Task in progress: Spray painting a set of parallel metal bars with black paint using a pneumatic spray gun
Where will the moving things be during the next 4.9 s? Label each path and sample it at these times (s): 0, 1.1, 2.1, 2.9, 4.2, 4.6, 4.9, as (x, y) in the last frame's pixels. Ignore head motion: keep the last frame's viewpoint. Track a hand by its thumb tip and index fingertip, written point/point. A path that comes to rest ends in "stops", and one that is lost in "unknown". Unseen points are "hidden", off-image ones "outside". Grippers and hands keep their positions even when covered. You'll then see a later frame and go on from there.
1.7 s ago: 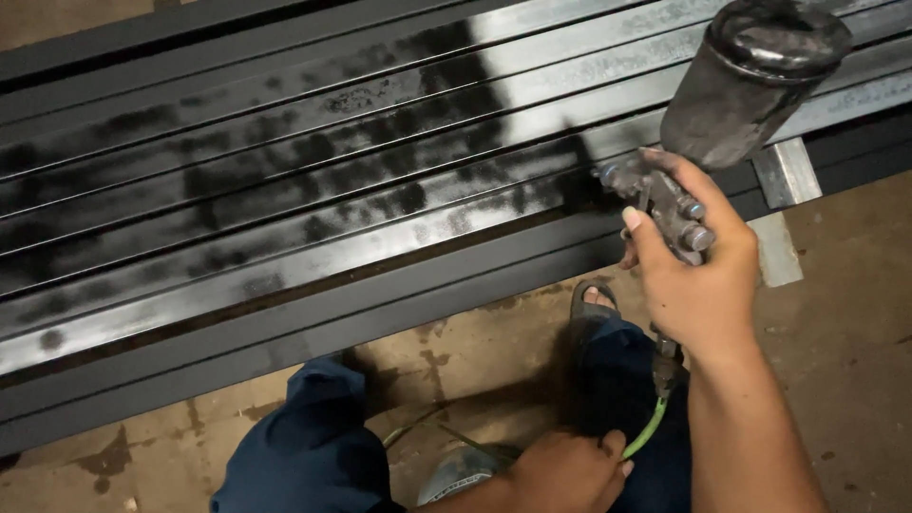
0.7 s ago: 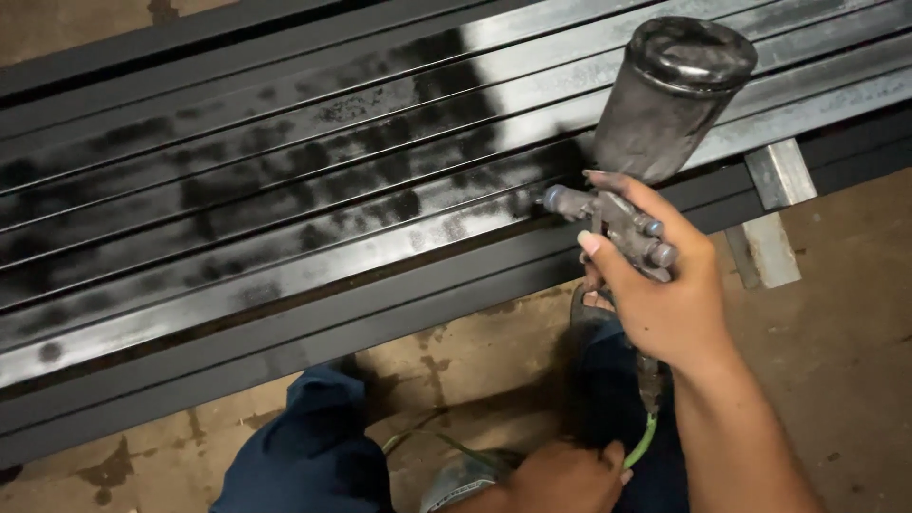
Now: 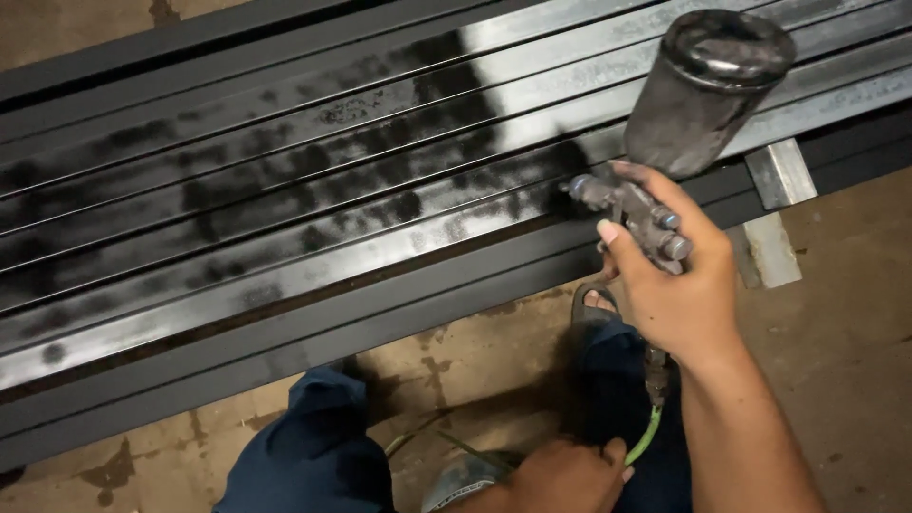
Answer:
paint spray gun with cup: (646, 205) (616, 212) (636, 171) (622, 163) (598, 173) (603, 170) (594, 174)
green air hose: (634, 455) (630, 451) (614, 419) (606, 412) (607, 420) stops
left hand: (627, 478)/(605, 464) (628, 473)/(605, 463) (613, 441)/(596, 439) (609, 431)/(589, 437) (617, 445)/(593, 438) stops
right hand: (609, 222)/(615, 172) (577, 230)/(576, 182) (599, 184)/(605, 138) (584, 178)/(591, 131) (563, 190)/(564, 140) (567, 189)/(570, 140) (561, 192)/(561, 142)

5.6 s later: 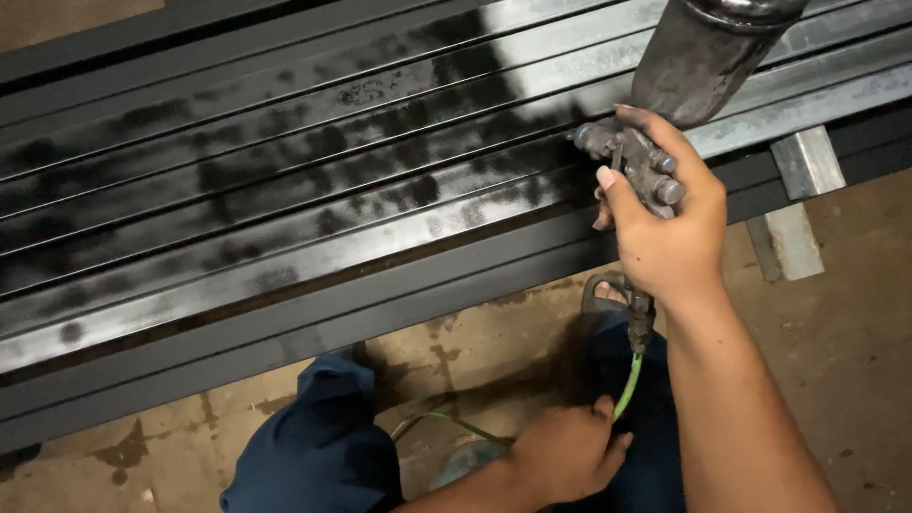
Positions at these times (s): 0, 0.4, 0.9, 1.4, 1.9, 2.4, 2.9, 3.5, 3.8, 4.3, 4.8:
paint spray gun with cup: (644, 151) (664, 146) (660, 141) (656, 141) (637, 146) (622, 149) (621, 144) (620, 144) (628, 142) (638, 139) (650, 134)
left hand: (629, 441)/(604, 431) (630, 438)/(606, 432) (629, 435)/(603, 427) (631, 436)/(604, 427) (627, 435)/(602, 425) (625, 435)/(600, 426) (623, 434)/(600, 421) (623, 433)/(599, 419) (624, 432)/(598, 419) (623, 431)/(596, 421) (621, 427)/(594, 411)
right hand: (608, 169)/(616, 116) (622, 162)/(635, 109) (619, 157)/(631, 103) (616, 158)/(627, 106) (596, 163)/(606, 109) (582, 166)/(591, 114) (584, 162)/(596, 106) (581, 163)/(595, 105) (591, 158)/(603, 102) (600, 153)/(615, 98) (616, 147)/(633, 91)

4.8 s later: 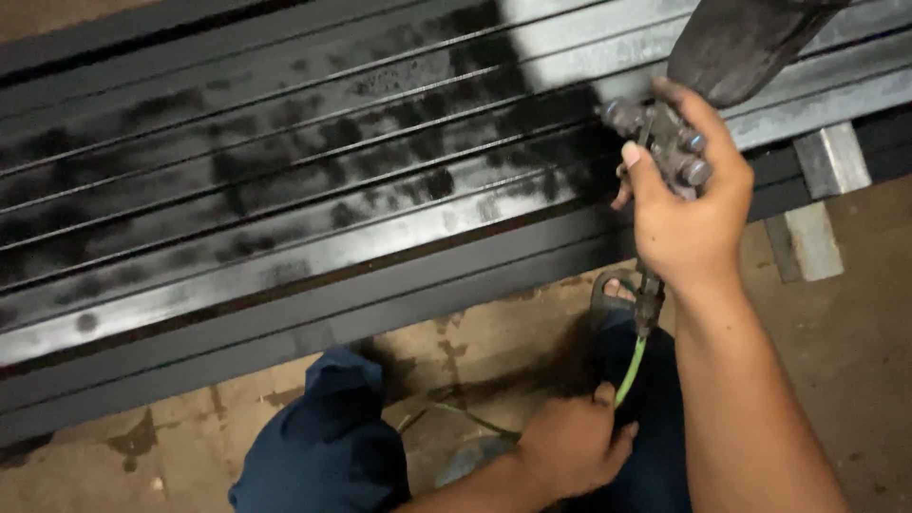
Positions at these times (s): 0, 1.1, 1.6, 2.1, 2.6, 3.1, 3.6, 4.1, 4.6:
paint spray gun with cup: (671, 131) (694, 110) (709, 78) (724, 82) (685, 90) (692, 91) (677, 92) (664, 94) (648, 93)
green air hose: (617, 399) (601, 383) (595, 360) (603, 370) (620, 381) (620, 383) stops
left hand: (634, 428)/(606, 411) (615, 400)/(594, 391) (595, 372)/(581, 368) (604, 387)/(583, 381) (621, 396)/(601, 392) (623, 398)/(603, 392) (624, 401)/(603, 397) (624, 406)/(612, 398) (618, 407)/(605, 400)
right hand: (635, 144)/(654, 88) (656, 118)/(679, 65) (678, 84)/(694, 27) (679, 116)/(711, 38) (647, 105)/(656, 45) (653, 113)/(664, 48) (642, 115)/(649, 51) (631, 123)/(634, 55) (615, 126)/(614, 59)

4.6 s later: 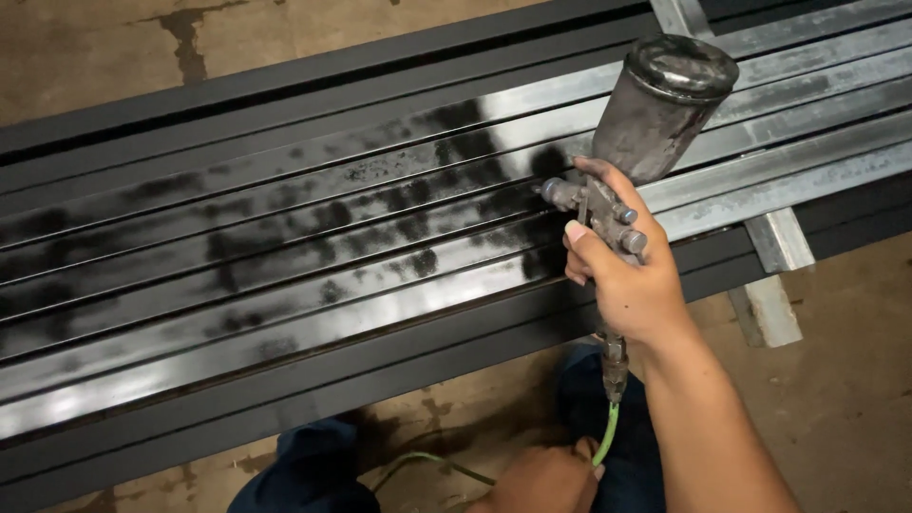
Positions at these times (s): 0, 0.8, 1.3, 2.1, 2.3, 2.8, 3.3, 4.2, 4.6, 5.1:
paint spray gun with cup: (604, 197) (613, 191) (593, 196) (587, 191) (592, 184) (593, 181) (593, 177) (612, 171) (610, 170) (621, 158)
green air hose: (598, 457) (593, 452) (592, 457) (589, 452) (585, 445) (582, 443) (583, 441) (580, 437) (582, 439) (574, 428)
left hand: (595, 476)/(583, 467) (595, 471)/(573, 464) (594, 477)/(576, 472) (594, 472)/(569, 471) (589, 463)/(568, 460) (587, 460)/(570, 459) (588, 459)/(570, 461) (584, 451)/(570, 454) (587, 454)/(571, 451) (579, 443)/(565, 446)
right hand: (576, 223)/(574, 165) (584, 217)/(584, 159) (564, 223)/(563, 161) (557, 217)/(557, 156) (564, 207)/(564, 149) (562, 205)/(567, 147) (565, 202)/(572, 142) (583, 196)/(590, 134) (576, 196)/(586, 131) (588, 180)/(599, 124)

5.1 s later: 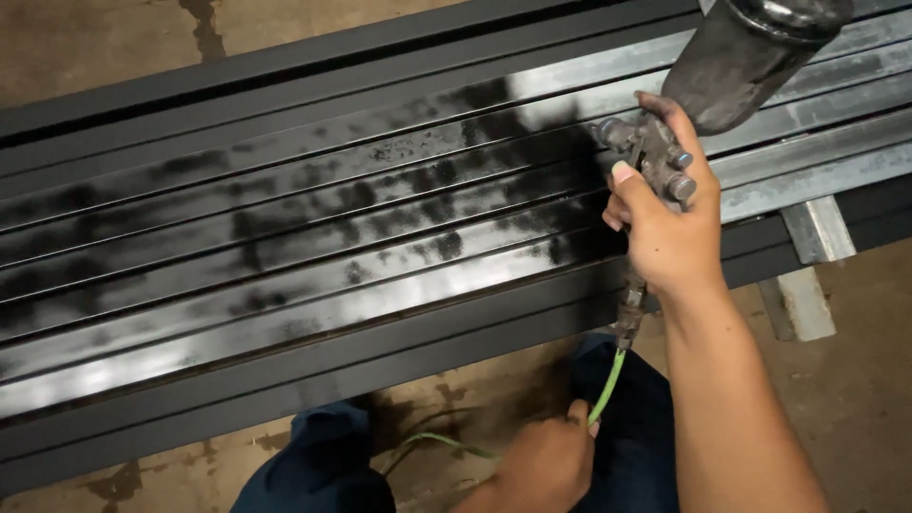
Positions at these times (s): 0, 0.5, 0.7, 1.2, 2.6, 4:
paint spray gun with cup: (658, 138) (620, 152) (619, 150) (630, 145) (617, 147) (638, 126)
right hand: (622, 162)/(636, 102) (586, 180)/(588, 114) (586, 176)/(589, 113) (597, 174)/(601, 110) (585, 175)/(587, 110) (607, 154)/(614, 87)

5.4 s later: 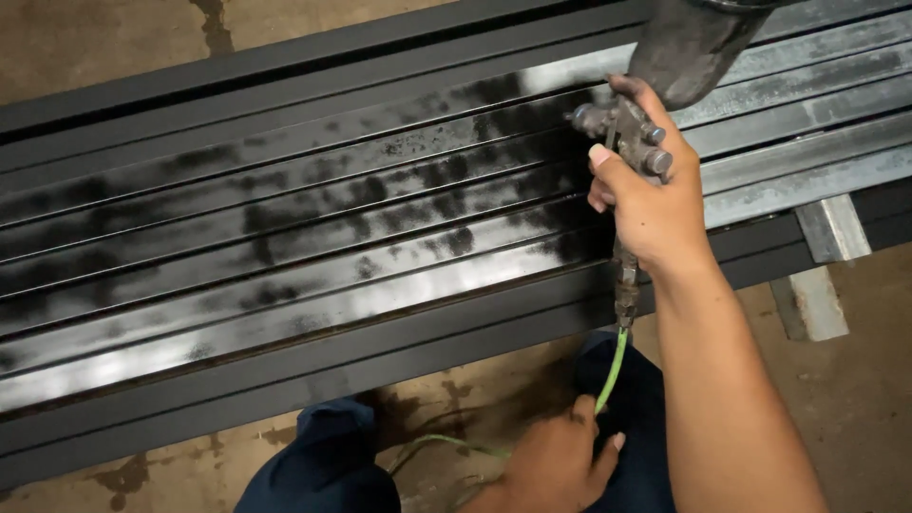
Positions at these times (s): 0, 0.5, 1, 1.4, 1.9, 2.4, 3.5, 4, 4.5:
paint spray gun with cup: (631, 120) (622, 124) (637, 115) (689, 76) (659, 90) (661, 84) (642, 88) (629, 90) (622, 89)
right hand: (600, 150)/(609, 83) (588, 154)/(592, 86) (603, 145)/(613, 79) (655, 105)/(668, 37) (623, 123)/(627, 48) (630, 116)/(634, 44) (607, 121)/(610, 52) (596, 122)/(594, 49) (589, 123)/(588, 49)

